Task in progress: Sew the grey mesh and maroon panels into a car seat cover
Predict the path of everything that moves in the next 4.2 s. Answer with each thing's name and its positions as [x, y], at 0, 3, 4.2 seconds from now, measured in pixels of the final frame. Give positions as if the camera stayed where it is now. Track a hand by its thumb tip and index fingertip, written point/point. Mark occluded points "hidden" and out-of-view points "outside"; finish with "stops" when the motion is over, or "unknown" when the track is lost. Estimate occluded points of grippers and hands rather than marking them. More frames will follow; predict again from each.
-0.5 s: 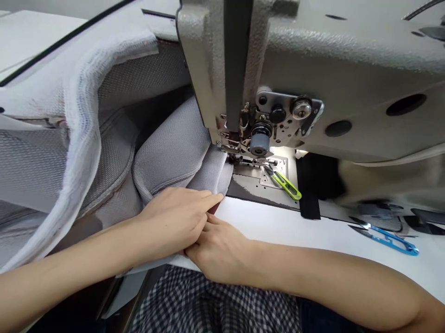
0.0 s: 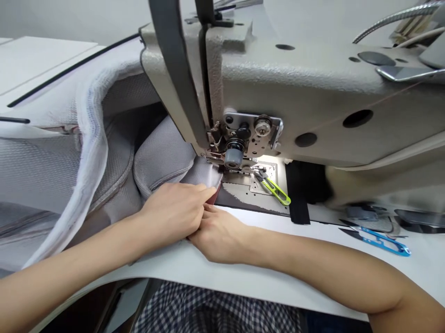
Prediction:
grey mesh and maroon car seat cover: [111, 153] hidden [58, 145]
right hand: [192, 240]/[190, 241] [179, 255]/[164, 234] [191, 257]/[184, 247]

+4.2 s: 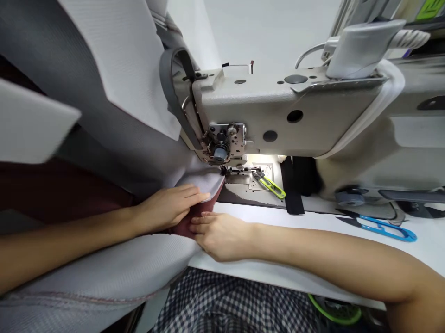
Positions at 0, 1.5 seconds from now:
grey mesh and maroon car seat cover: [111, 162] [124, 165]
left hand: [190, 205]/[205, 204] [213, 186]/[214, 187]
right hand: [200, 246]/[195, 239] [219, 201]/[214, 203]

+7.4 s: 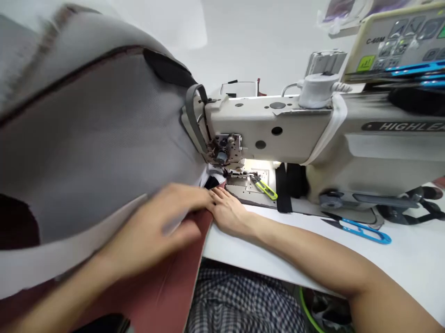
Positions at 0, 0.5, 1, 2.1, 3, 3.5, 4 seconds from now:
grey mesh and maroon car seat cover: [118, 166] [142, 180] [145, 181] [153, 180] [139, 178] [146, 176] [144, 177]
right hand: [210, 209]/[201, 200] [209, 211]/[204, 203] [210, 211]/[204, 202] [214, 206]/[211, 201] [205, 218]/[200, 207] [208, 218]/[204, 208] [213, 213]/[208, 204]

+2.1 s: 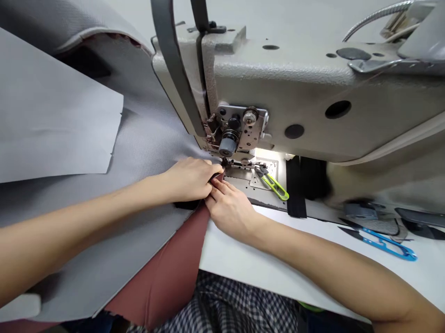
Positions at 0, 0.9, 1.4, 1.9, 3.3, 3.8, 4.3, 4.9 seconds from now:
grey mesh and maroon car seat cover: [122, 166] [94, 164] [108, 161] [106, 162] [123, 161] [111, 163] [100, 163] [108, 159]
left hand: [208, 182]/[218, 177] [214, 185]/[216, 181] [204, 181]/[210, 185] [210, 177]/[220, 176] [208, 189]/[213, 187] unknown
right hand: [209, 203]/[206, 196] [198, 218]/[191, 203] [202, 218]/[197, 204] [208, 212]/[201, 199] [195, 235]/[195, 234] [198, 234]/[198, 221] [176, 262]/[175, 257] [175, 262]/[176, 262]

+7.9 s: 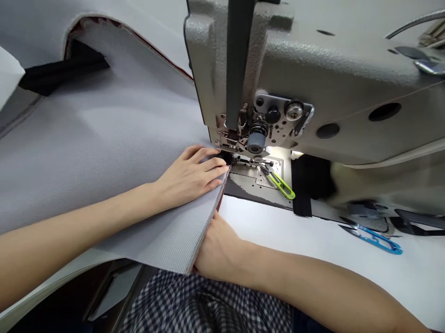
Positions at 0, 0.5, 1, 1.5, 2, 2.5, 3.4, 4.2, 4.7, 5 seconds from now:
grey mesh and maroon car seat cover: [111, 125] [101, 125] [86, 126] [88, 124] [88, 120] [67, 118] [90, 106] [99, 95] [80, 90] [81, 89]
left hand: [221, 179]/[228, 168] [226, 201]/[226, 174] [224, 197]/[224, 178] [226, 190]/[226, 173] [230, 182]/[228, 168] [172, 233]/[180, 231] [203, 215]/[218, 203] [201, 208]/[203, 205] [196, 178]/[221, 184] [199, 160]/[224, 172]
right hand: [183, 249]/[177, 245] [183, 275]/[175, 269] [265, 164]/[261, 166] [265, 166]/[259, 167] [272, 170]/[260, 165] [187, 290]/[178, 282] [141, 274]/[162, 221] [145, 223]/[172, 184] [158, 193]/[176, 165] [159, 183]/[183, 156]

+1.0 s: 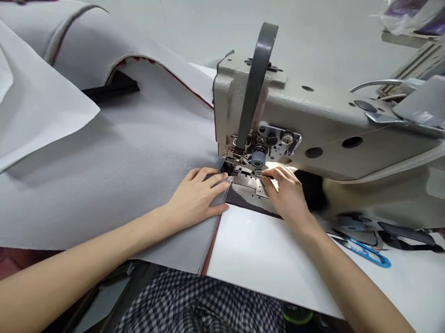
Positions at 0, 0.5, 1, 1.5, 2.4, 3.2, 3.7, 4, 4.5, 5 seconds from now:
grey mesh and maroon car seat cover: [118, 139] [120, 137] [120, 134] [114, 134] [124, 123] [131, 115] [118, 111] [117, 109] [110, 110] [76, 106]
left hand: [226, 205]/[227, 188] [229, 198]/[229, 183] [232, 192]/[231, 178] [181, 234]/[188, 233] [207, 221]/[221, 211] [205, 215]/[205, 213] [202, 187]/[224, 193] [206, 171]/[227, 182] [210, 164]/[227, 175] [209, 166]/[225, 173]
right hand: [264, 176]/[261, 178] [264, 178]/[258, 179] [271, 182]/[260, 177] [193, 286]/[184, 280] [145, 277]/[167, 226] [152, 227]/[178, 191] [166, 199]/[184, 174] [167, 190]/[190, 167] [176, 183]/[189, 164] [167, 190]/[176, 179]

